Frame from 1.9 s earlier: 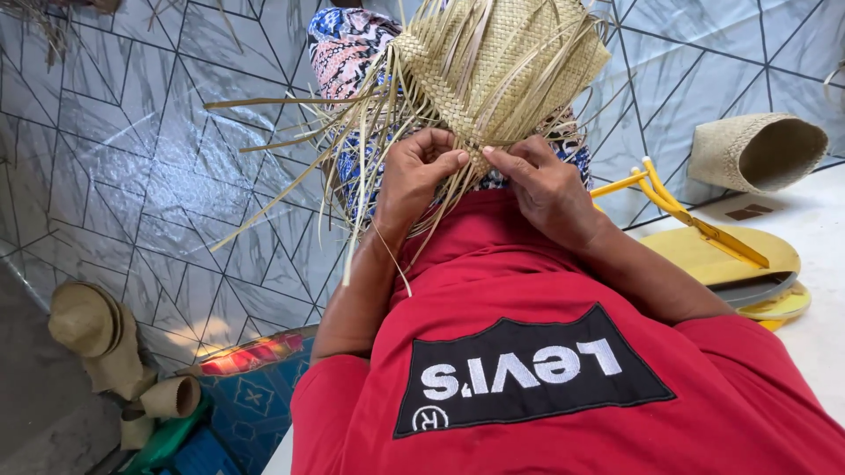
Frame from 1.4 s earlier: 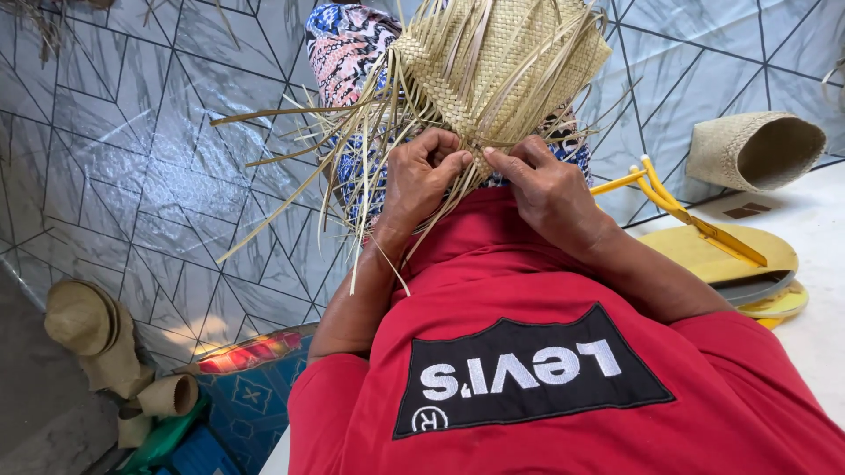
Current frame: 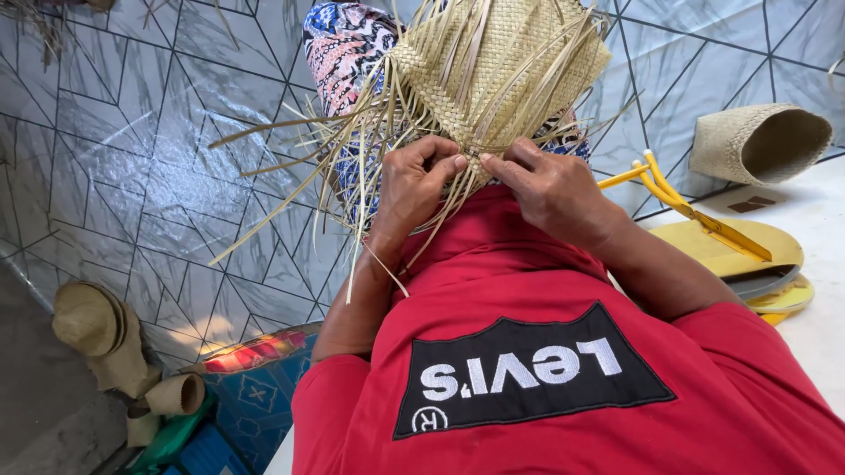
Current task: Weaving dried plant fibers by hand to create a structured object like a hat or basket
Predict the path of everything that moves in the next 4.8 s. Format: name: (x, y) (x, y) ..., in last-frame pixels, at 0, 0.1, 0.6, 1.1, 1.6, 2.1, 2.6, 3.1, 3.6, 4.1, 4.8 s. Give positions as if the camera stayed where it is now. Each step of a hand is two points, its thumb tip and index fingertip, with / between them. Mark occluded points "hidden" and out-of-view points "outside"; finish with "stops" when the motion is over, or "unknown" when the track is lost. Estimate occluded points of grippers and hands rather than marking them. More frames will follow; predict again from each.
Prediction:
left hand: (466, 158)/(461, 154) (462, 159)/(457, 157) (446, 156)/(447, 160) (449, 147)/(452, 155) (446, 158)/(445, 167) (454, 144)/(453, 151) (455, 145)/(452, 154) (455, 146)/(450, 153) (459, 154)/(451, 163) (426, 159)/(436, 154) (468, 248)/(471, 253)
right hand: (509, 169)/(483, 160) (510, 167)/(479, 161) (501, 168)/(478, 166) (506, 163)/(480, 161) (503, 169)/(478, 167) (513, 154)/(484, 155) (508, 154)/(482, 158) (498, 153)/(488, 152) (485, 160)/(488, 157) (491, 156)/(487, 158) (493, 156)/(490, 154)

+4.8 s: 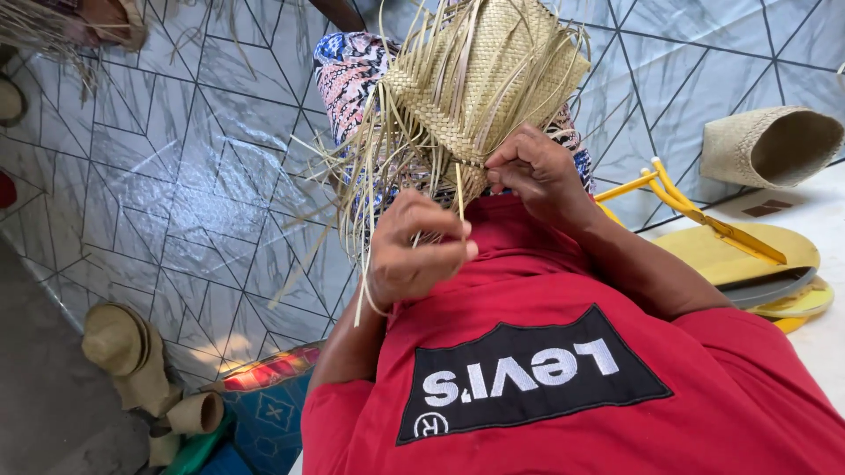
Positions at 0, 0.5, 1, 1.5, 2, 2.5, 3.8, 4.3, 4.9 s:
left hand: (467, 253)/(471, 258) (483, 428)/(473, 422) (442, 174)/(440, 164) (447, 173)/(443, 168) (449, 166)/(447, 161) (459, 161)/(455, 144) (456, 157)/(453, 158) (440, 140)/(440, 143) (428, 188)/(420, 178)
right hand: (494, 168)/(491, 166) (486, 165)/(490, 164) (492, 161)/(491, 157) (492, 162)/(491, 159) (489, 163)/(488, 158) (493, 166)/(492, 163) (493, 170)/(484, 166) (528, 175)/(505, 164) (552, 176)/(538, 162)

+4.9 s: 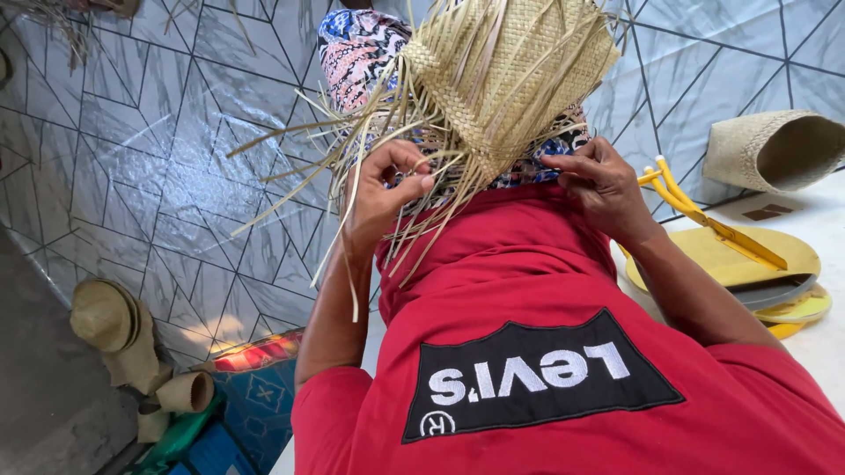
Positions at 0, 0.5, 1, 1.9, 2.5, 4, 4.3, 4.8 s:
partly woven straw basket: (508, 77) (507, 76) (496, 60) (498, 60) (490, 46) (488, 49) (488, 43) (483, 50)
left hand: (435, 179)/(426, 168) (437, 160)/(448, 135) (466, 171)/(432, 155) (465, 139)/(446, 132) (449, 123)/(432, 108) (443, 116)/(439, 116) (433, 109)/(435, 113) (445, 119)/(444, 134)
right hand: (561, 172)/(548, 156) (574, 175)/(559, 161) (566, 177)/(549, 153) (570, 182)/(551, 170) (639, 182)/(621, 172) (503, 142)/(519, 141) (497, 145)/(512, 142) (466, 140)/(477, 143)

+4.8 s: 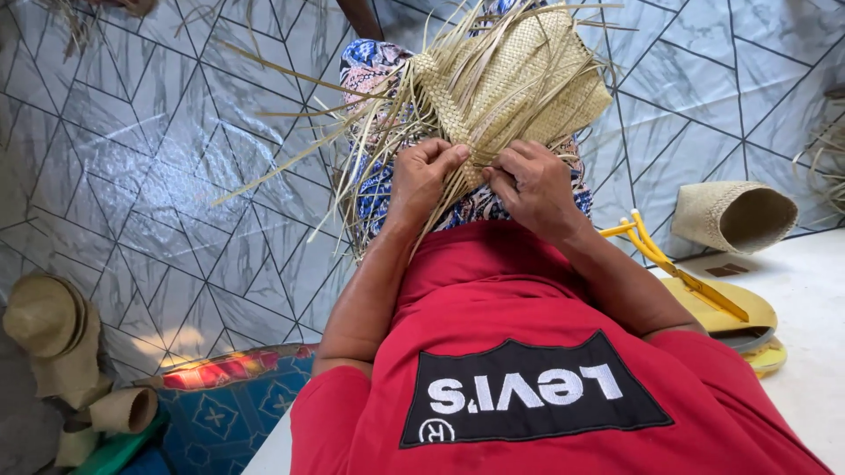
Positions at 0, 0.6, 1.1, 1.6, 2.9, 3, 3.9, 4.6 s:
partly woven straw basket: (510, 90) (515, 103) (543, 132) stops
left hand: (466, 147)/(462, 161) (465, 142)/(462, 151) (452, 139)/(473, 139) (461, 132)/(471, 139) (456, 132)/(472, 144) (464, 136)/(471, 144) (456, 132)/(472, 138) (479, 144)/(479, 148)
right hand: (484, 168)/(494, 172) (488, 176)/(499, 164) (482, 173)/(496, 169) (488, 174)/(498, 171) (485, 172)/(495, 172) (486, 172)/(497, 171) (482, 186)/(495, 174) (483, 181)/(496, 178)

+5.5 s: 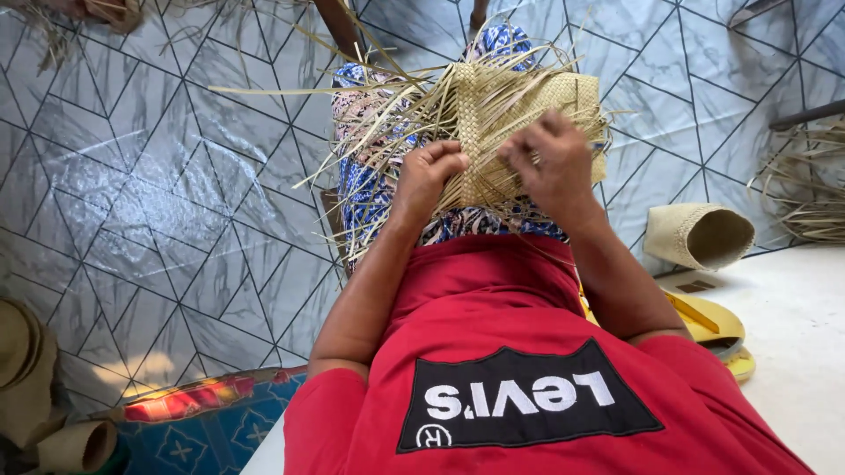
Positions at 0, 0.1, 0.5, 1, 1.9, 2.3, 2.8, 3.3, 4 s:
partly woven straw basket: (522, 129) (518, 127) (525, 129) (521, 129) (525, 114) (528, 113) (528, 113) (529, 127) (527, 114)
left hand: (467, 156)/(466, 152) (470, 175)/(467, 148) (479, 171)/(473, 144) (481, 170)/(472, 157) (465, 152)/(466, 142) (464, 140)/(466, 140) (477, 138)/(470, 147) (480, 171)/(475, 163) (479, 174)/(467, 139)
right hand: (506, 141)/(517, 148) (516, 119)/(524, 119) (492, 123)/(518, 126) (488, 118)/(504, 120) (490, 186)/(509, 180) (485, 189)/(502, 188) (542, 203)/(553, 206) (581, 155)/(595, 133) (704, 181)/(770, 146)

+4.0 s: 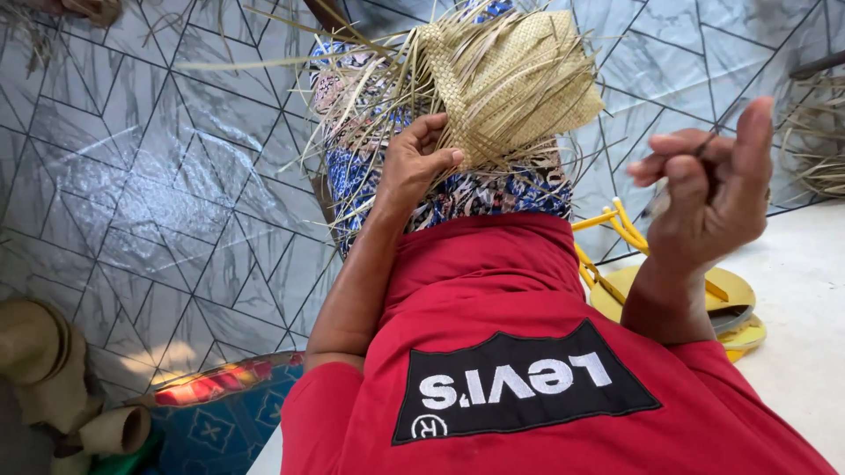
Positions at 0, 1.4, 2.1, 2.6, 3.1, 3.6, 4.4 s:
partly woven straw basket: (510, 87) (513, 87) (509, 101) (507, 99) (505, 104) (499, 105) (488, 105)
left hand: (462, 156)/(449, 118) (466, 147)/(457, 129) (460, 155)/(451, 148) (464, 163)/(453, 139) (462, 175)/(455, 148) (461, 171)/(459, 179) (462, 177)/(449, 174)
right hand: (692, 154)/(761, 114) (489, 188)/(475, 167) (490, 190)/(475, 169) (494, 191)/(474, 166) (496, 193)/(477, 173) (495, 195)/(486, 187) (493, 190)/(474, 179)

